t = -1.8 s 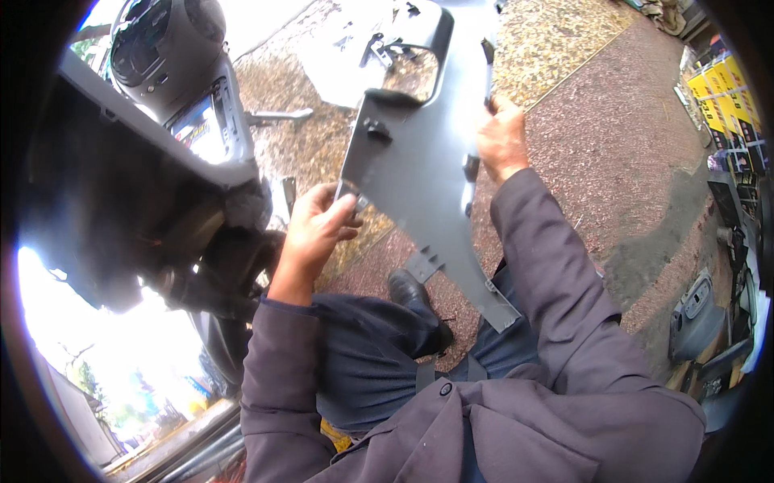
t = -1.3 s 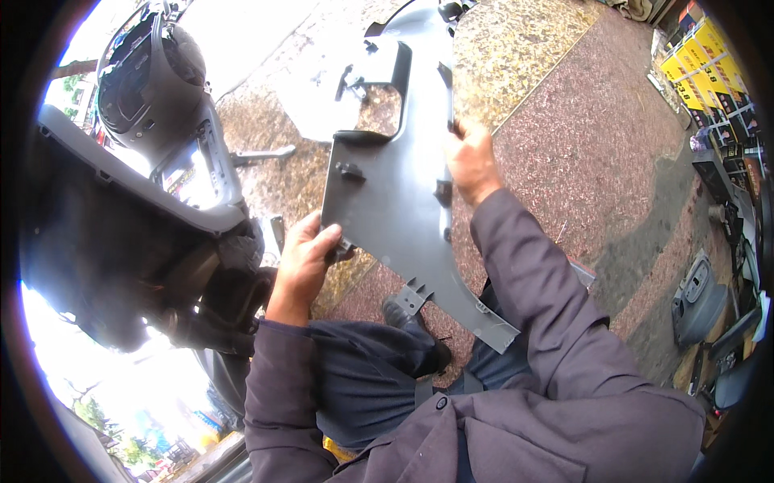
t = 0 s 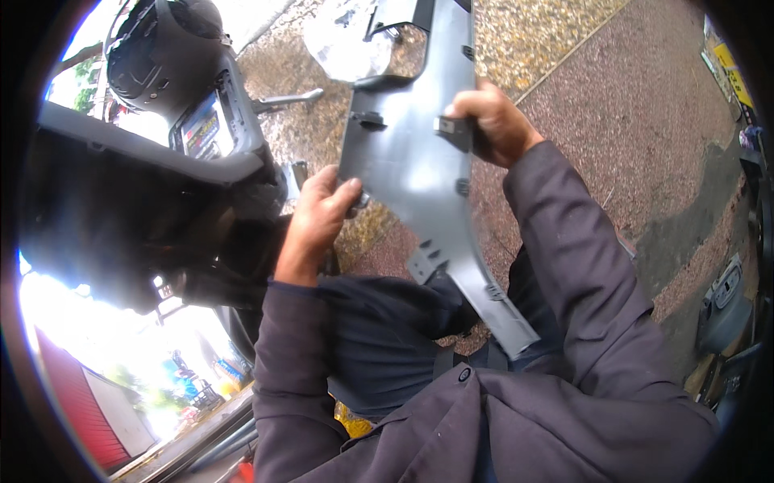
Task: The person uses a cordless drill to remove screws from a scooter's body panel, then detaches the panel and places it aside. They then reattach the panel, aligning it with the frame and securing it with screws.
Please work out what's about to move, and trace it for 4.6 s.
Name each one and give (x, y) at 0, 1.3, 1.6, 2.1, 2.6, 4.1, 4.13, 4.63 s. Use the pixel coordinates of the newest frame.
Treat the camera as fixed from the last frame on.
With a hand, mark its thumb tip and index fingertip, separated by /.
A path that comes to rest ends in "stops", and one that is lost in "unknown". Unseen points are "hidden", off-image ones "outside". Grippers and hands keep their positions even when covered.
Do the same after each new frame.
gray plastic scooter side panel: (417, 135) (423, 129) (420, 135) (439, 119) (514, 63) hidden hidden hidden
gray and black electric scooter: (181, 169) (181, 169) (181, 169) (181, 169) (181, 169) (84, 196) (91, 191) (122, 174)
left hand: (359, 182)/(363, 175) (369, 195)/(359, 183) (369, 202)/(359, 192) (378, 200)/(367, 192) (366, 173)/(341, 156) unknown
right hand: (451, 108)/(451, 110) (450, 115)/(431, 86) (444, 99)/(421, 87) (471, 73)/(434, 77) (548, 65)/(552, 69) unknown

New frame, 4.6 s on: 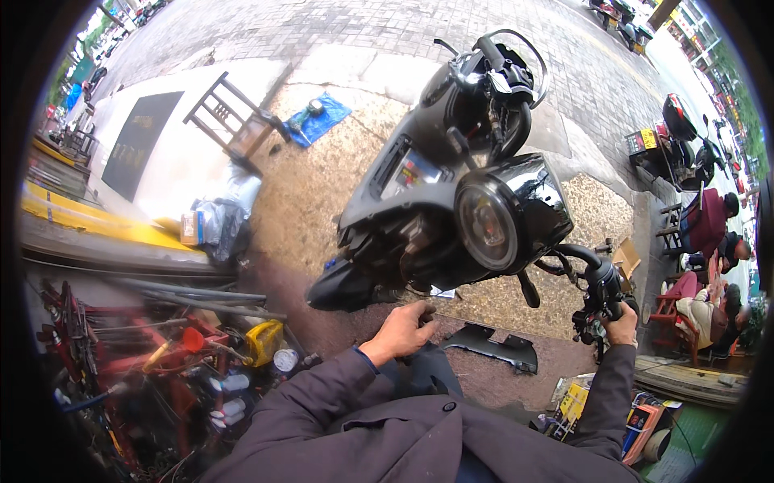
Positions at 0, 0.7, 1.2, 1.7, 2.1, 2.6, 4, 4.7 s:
gray and black electric scooter: (423, 199) (431, 193) (418, 184) (380, 161) (399, 156) (519, 148) (460, 147) (422, 123)
left hand: (436, 325)/(431, 311) (456, 327)/(449, 313) (464, 329)/(465, 314) (524, 347)/(533, 288) (514, 253)/(501, 189) (424, 142)/(445, 126) (321, 195)/(273, 203) (332, 237)/(293, 255)
right hand: (603, 318)/(611, 307) (602, 323)/(610, 314) (597, 326)/(605, 321) (560, 294)/(578, 284) (505, 234)/(511, 202) (471, 230)/(472, 189) (581, 148)/(575, 147) (515, 38)/(511, 40)

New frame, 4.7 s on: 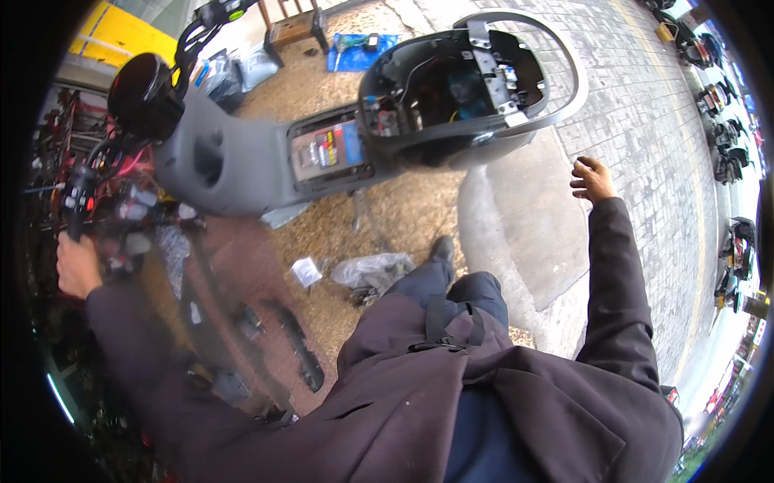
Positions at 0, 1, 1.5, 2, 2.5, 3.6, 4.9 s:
gray and black electric scooter: (324, 151) (294, 80) (331, 78) (362, 77) (361, 77) (329, 123) (352, 68)
left hand: (77, 236)/(65, 236) (76, 262)/(67, 264) (134, 270)/(115, 286) (210, 231)/(183, 258) (198, 253)/(165, 272) (225, 237)/(191, 279) (546, 134)/(555, 136)
right hand: (575, 160)/(575, 158) (578, 99)/(583, 105) (569, 98)/(576, 105) (563, 97)/(571, 101) (548, 55)/(554, 47) (530, 49)/(536, 44) (528, 43)/(534, 46)

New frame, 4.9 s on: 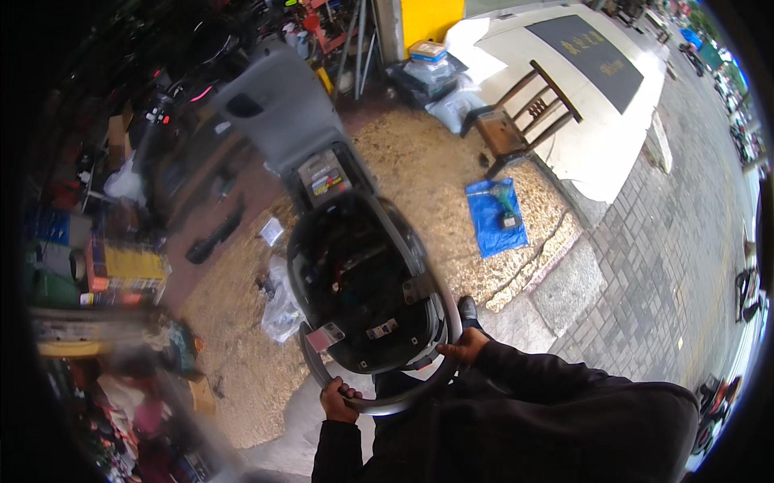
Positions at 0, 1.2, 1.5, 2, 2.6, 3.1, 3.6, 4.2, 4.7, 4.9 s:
gray and black electric scooter: (324, 187) (338, 180) (342, 175) (345, 177) (357, 174) (376, 171) (381, 171) (386, 173) stops
left hand: (338, 377)/(337, 385) (387, 356)/(387, 361) (404, 350)/(403, 355) (446, 337)/(443, 339) (489, 310)/(487, 310) (528, 278)/(527, 280) (537, 262)/(537, 265) (545, 262)/(545, 265) stops
right hand: (438, 347)/(453, 355) (459, 175)/(466, 171) (328, 82)/(325, 63) (231, 51)/(220, 39) (297, 3)/outside outside outside (462, 11)/(463, 9) (468, 14)/(469, 12) (471, 15)/(472, 13)

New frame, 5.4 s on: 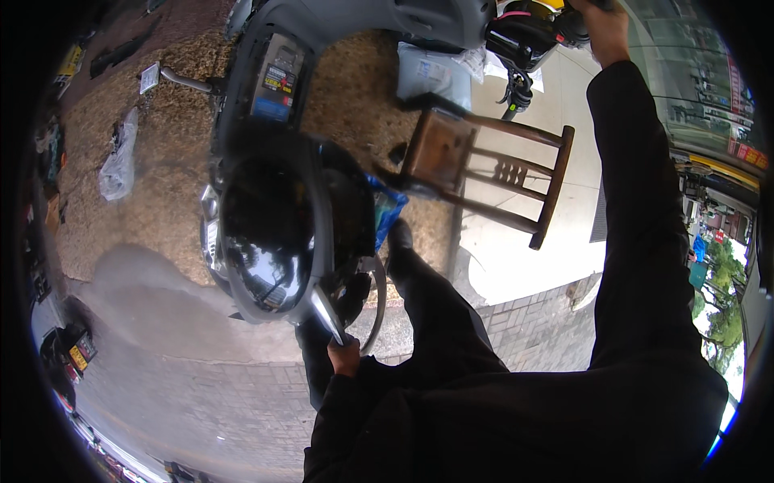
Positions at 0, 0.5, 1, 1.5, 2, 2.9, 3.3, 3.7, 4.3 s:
gray and black electric scooter: (273, 94) (273, 101) (261, 106) stops
left hand: (352, 338)/(350, 343) (359, 337)/(351, 336) (345, 345)/(331, 335) (238, 370)/(238, 368) (211, 381)/(211, 381) (72, 299)/(73, 295) (50, 205)/(52, 204) (60, 115)/(62, 112) (122, 61)/(124, 56)
right hand: outside outside (561, 175)/(573, 175) (360, 301)/(365, 285) (355, 341)/(365, 328) (173, 299)/(182, 294) (141, 208)/(151, 207) (111, 153)/(120, 154) (99, 176)/(104, 180)

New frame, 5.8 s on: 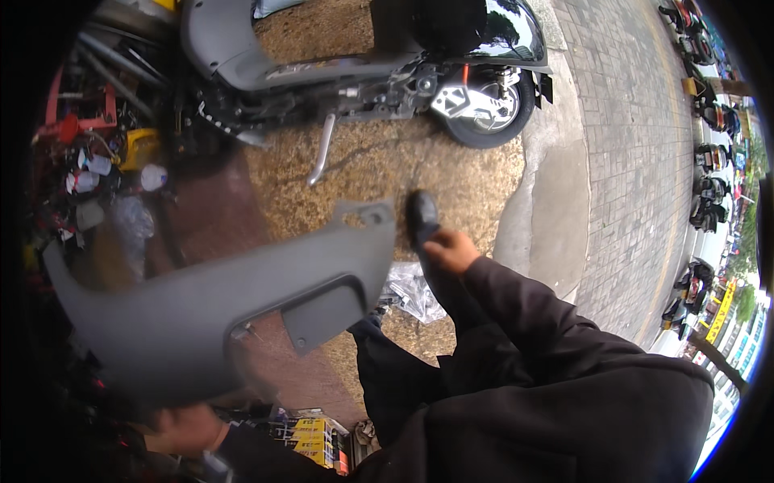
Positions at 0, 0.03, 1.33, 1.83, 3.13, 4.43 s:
gray plastic scooter side panel: (230, 302) (236, 294) (363, 163) (368, 167) (317, 101) (333, 102)
left hand: (166, 415)/(151, 393) (162, 411)/(145, 384) (250, 199)/(263, 192) (270, 203)/(289, 199) (260, 132)/(273, 126) (264, 125)/(276, 130)
right hand: (422, 249)/(425, 246) (435, 237)/(439, 239) (517, 152)/(510, 153) (534, 147)/(523, 146) (472, 76)/(462, 73) (457, 84)/(455, 83)

